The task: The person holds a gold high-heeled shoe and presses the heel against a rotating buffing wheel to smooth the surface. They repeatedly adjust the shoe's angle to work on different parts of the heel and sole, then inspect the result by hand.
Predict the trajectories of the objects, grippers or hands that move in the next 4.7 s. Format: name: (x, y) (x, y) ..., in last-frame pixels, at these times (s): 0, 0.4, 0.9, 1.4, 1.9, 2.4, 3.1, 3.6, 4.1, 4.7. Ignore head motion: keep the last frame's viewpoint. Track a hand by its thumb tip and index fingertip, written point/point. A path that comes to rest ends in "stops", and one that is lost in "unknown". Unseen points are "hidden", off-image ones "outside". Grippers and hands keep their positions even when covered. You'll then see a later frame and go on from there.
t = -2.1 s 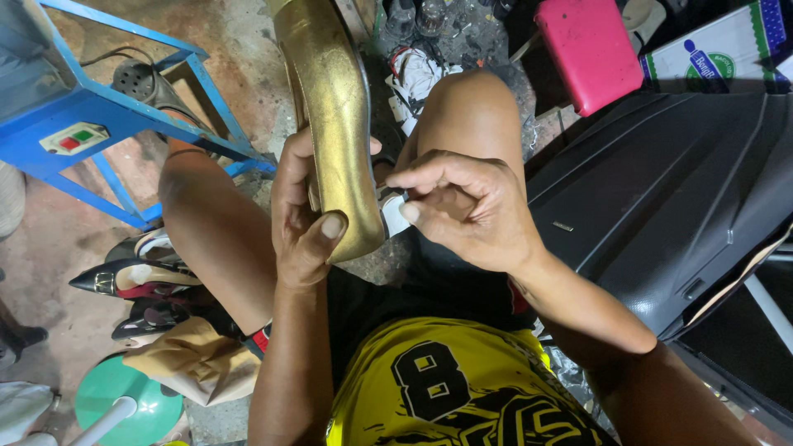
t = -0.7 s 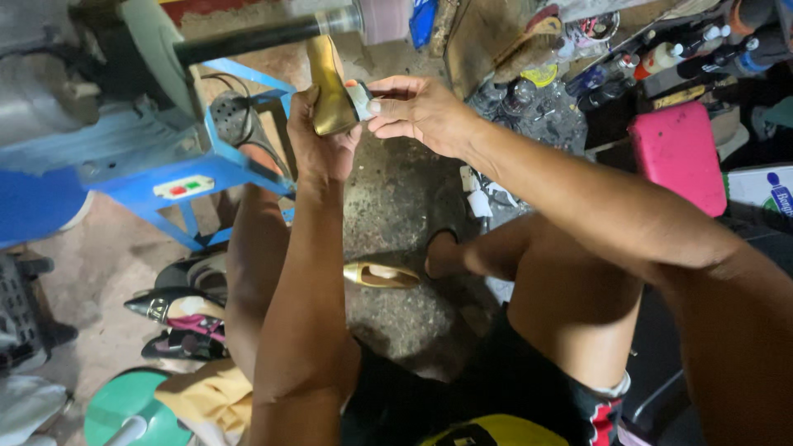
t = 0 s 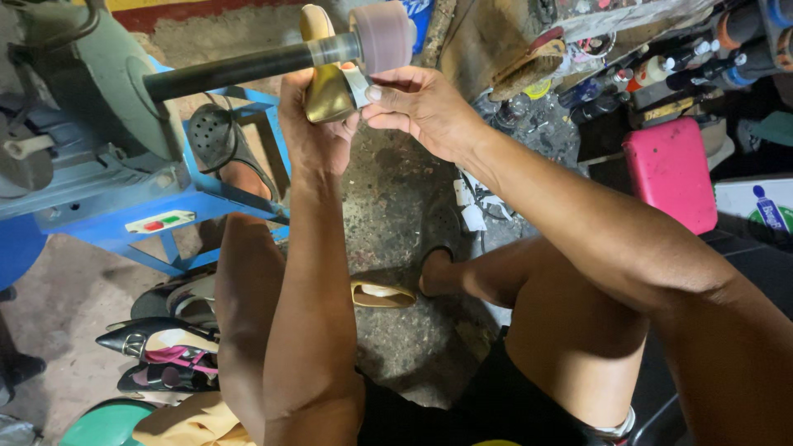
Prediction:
gold heeled shoe: (328, 84) (324, 85) (322, 87) (322, 87) (324, 88) (322, 88) (323, 90) (326, 100) (323, 63) (322, 68)
strip of white masking tape: (358, 87) (353, 87) (353, 88) (352, 87) (353, 90) (351, 86) (356, 96) (361, 119) (354, 88) (352, 78)
left hand: (305, 70)/(332, 59) (301, 70)/(333, 63) (295, 71)/(328, 67) (291, 72)/(326, 64) (297, 72)/(333, 68) (296, 70)/(332, 64) (294, 81)/(331, 69) (303, 104)/(328, 80) (293, 75)/(314, 51) (288, 65)/(313, 54)
right hand: (378, 92)/(367, 80) (374, 91)/(365, 84) (373, 92)/(365, 81) (373, 94)/(363, 80) (372, 94)/(363, 81) (371, 91)/(363, 83) (376, 102)/(365, 82) (373, 109)/(367, 108) (371, 90)/(361, 76) (372, 78)/(360, 63)

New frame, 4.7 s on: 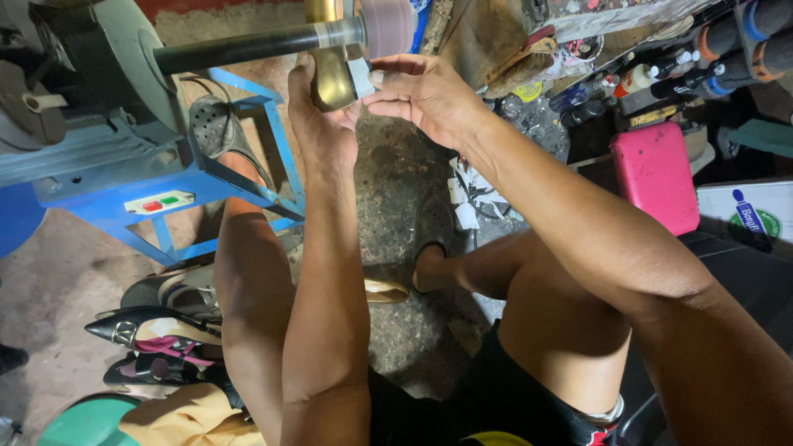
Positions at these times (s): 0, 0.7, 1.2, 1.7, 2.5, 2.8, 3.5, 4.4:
gold heeled shoe: (332, 68) (372, 88) (429, 95) (450, 83) (442, 56) (440, 51) (442, 51) (472, 68)
strip of white masking tape: (361, 78) (367, 118) (392, 149) (414, 131) (418, 85) (415, 74) (418, 65) (451, 93)
left hand: (300, 64)/(324, 54) (332, 96)/(365, 97) (368, 123)/(416, 124) (384, 122)/(408, 125) (401, 89)/(407, 74) (404, 80)/(406, 66) (404, 72)/(406, 57) (427, 99)/(435, 86)
right hand: (381, 78)/(369, 64) (403, 113)/(391, 108) (446, 148)/(442, 123) (441, 76)/(440, 84) (445, 28)/(422, 37) (447, 19)/(419, 29) (452, 16)/(426, 25) (484, 39)/(448, 53)

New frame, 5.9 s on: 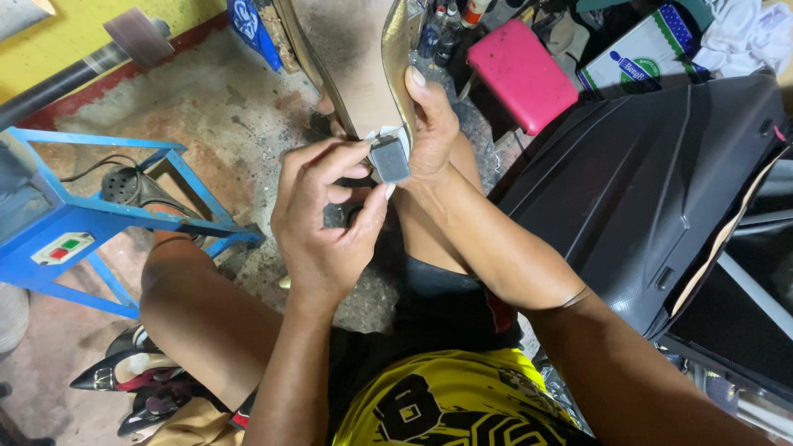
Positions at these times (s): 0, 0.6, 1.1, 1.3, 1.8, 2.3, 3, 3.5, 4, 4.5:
gold heeled shoe: (362, 68) (355, 91) (237, 208) (223, 196) (214, 142) (205, 138) (203, 136) (204, 140) (188, 134) (157, 114)
strip of white masking tape: (388, 135) (300, 155) (175, 170) (175, 147) (156, 91) (145, 86) (143, 85) (145, 87) (177, 109) (170, 101)
left hand: (388, 182)/(359, 140) (290, 175)/(259, 150) (170, 172)/(163, 162) (164, 145)/(161, 133) (123, 92)/(135, 87) (111, 85)/(128, 85) (106, 83)/(126, 85) (110, 88)/(127, 86) (143, 114)/(156, 110) (146, 104)/(143, 104)
right hand: (420, 72)/(345, 79) (343, 152)/(327, 135) (271, 161)/(257, 152) (210, 200)/(195, 155) (178, 101)/(170, 99) (163, 92)/(158, 96) (158, 90)/(154, 94) (164, 95)/(156, 96) (197, 113)/(174, 95) (179, 97)/(176, 94)

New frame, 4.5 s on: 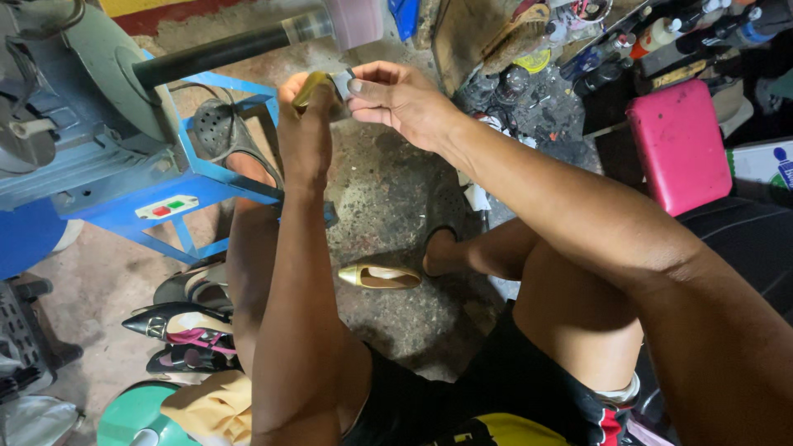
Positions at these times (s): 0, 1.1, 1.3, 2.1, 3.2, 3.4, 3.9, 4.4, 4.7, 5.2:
gold heeled shoe: (325, 94) (312, 86) (321, 89) (405, 221) (391, 225) (387, 234) (391, 235) (406, 224) stops
strip of white masking tape: (342, 84) (326, 71) (330, 75) (378, 159) (357, 155) (345, 162) (360, 158) (393, 153) (383, 150) (396, 151)
left hand: (321, 83)/(313, 78) (302, 73)/(309, 64) (302, 76)/(325, 83) (294, 162)/(327, 167) (292, 193)/(300, 149) (322, 190)/(329, 146) (334, 178)/(339, 156) (374, 178)/(349, 156) (361, 174)/(352, 154) (374, 174)/(356, 153)
right hand: (354, 85)/(348, 78) (343, 74)/(337, 63) (349, 97)/(341, 76) (411, 233)/(401, 198) (391, 247)/(387, 198) (385, 242)/(378, 203) (383, 179)/(380, 167) (408, 171)/(403, 169) (412, 176)/(408, 172) (413, 170)/(413, 172)

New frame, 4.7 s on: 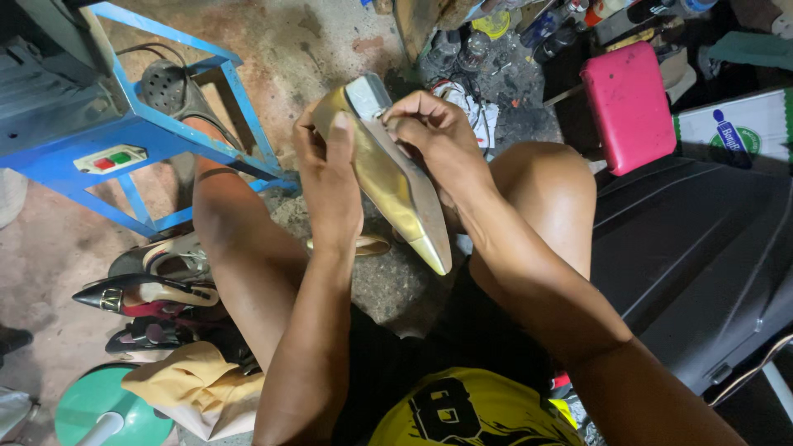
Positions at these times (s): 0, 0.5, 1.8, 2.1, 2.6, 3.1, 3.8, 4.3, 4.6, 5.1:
gold heeled shoe: (389, 176) (391, 175) (373, 169) (363, 153) (327, 137) (334, 163) (347, 162) (374, 162) (374, 159) (347, 121)
strip of white masking tape: (363, 98) (376, 99) (416, 134) (411, 136) (377, 140) (361, 145) (398, 193) (408, 181) (405, 177) hidden
left hand: (342, 120)/(331, 102) (356, 120)/(336, 100) (390, 170)/(376, 119) (377, 169)/(360, 116) (356, 153)/(314, 104) (314, 137)/(288, 97) (382, 194)/(343, 136) (392, 185)/(374, 142) (399, 185)/(375, 137) (402, 202)/(412, 179)
right hand: (393, 125)/(389, 120) (394, 119)/(394, 120) (451, 126)/(422, 105) (443, 141)/(417, 115) (408, 159)/(398, 162) (406, 174)/(389, 172) (417, 164)/(403, 115) (428, 142)/(412, 115) (441, 151)/(413, 112) (454, 157)/(426, 132)

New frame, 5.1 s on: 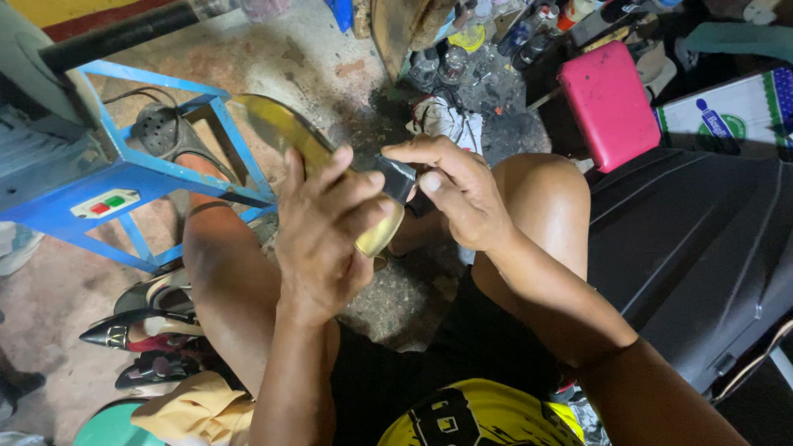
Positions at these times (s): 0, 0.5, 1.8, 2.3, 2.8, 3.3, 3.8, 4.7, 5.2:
gold heeled shoe: (316, 155) (319, 155) (372, 201) (370, 195) (374, 192) (366, 218) (339, 208) stops
strip of white masking tape: hidden hidden (410, 213) (403, 212) (413, 214) (423, 228) (399, 233) stops
left hand: (377, 227)/(383, 206) (395, 225)/(396, 211) (397, 210)/(362, 179) (393, 209)/(361, 174) (398, 214)/(359, 169) (367, 222)/(335, 174) (376, 221)/(347, 200) (371, 224)/(356, 212) (373, 220)/(355, 205)
right hand: (423, 179)/(395, 157) (424, 165)/(403, 158) (405, 162)/(392, 148) (407, 165)/(389, 146) (412, 149)/(393, 152) (394, 196)/(385, 171) (385, 211)/(377, 179) (380, 208)/(370, 180) (380, 205)/(368, 176)

